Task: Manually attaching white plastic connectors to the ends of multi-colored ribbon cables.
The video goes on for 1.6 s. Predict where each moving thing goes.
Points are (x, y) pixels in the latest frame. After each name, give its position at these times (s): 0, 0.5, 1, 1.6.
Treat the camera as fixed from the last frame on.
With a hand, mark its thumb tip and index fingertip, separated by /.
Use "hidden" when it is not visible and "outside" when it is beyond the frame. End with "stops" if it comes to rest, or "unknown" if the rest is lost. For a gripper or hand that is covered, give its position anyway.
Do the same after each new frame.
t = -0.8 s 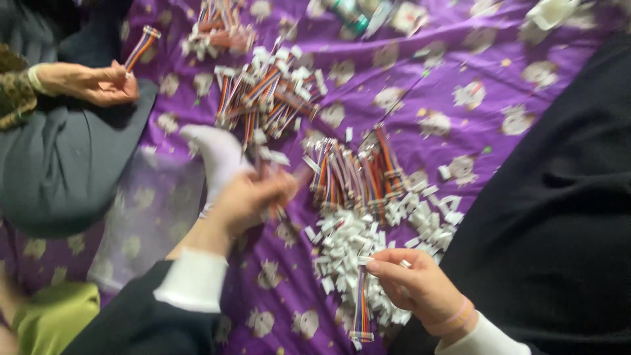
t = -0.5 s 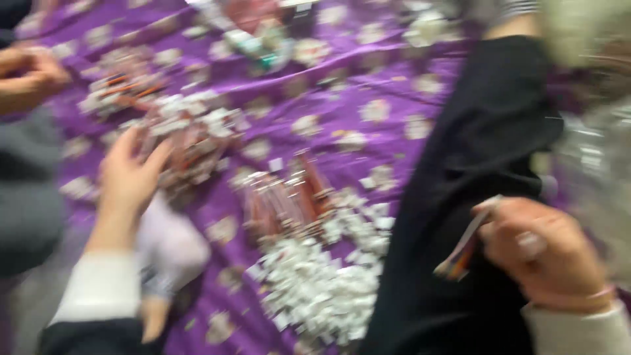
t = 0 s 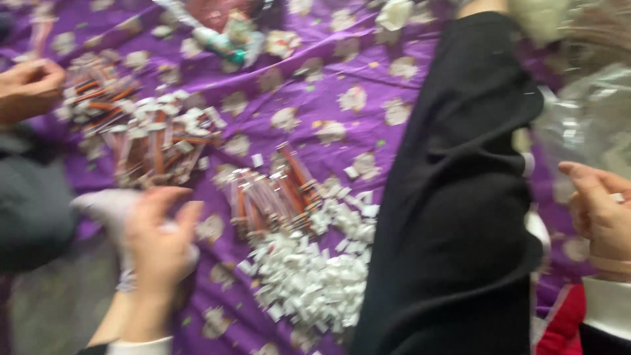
multi-colored ribbon cable: hidden (230, 214) (251, 227) (263, 256)
small white plastic connectors: (617, 198) (334, 247) (312, 260) (314, 278)
left hand: (215, 212)/(210, 202) (244, 229)/(240, 224) (258, 252)/(271, 243) (275, 288)/(285, 268)
right hand: (583, 171)/(563, 165) (306, 248)/(294, 255) (283, 259)/(275, 260) (289, 290)/(287, 301)

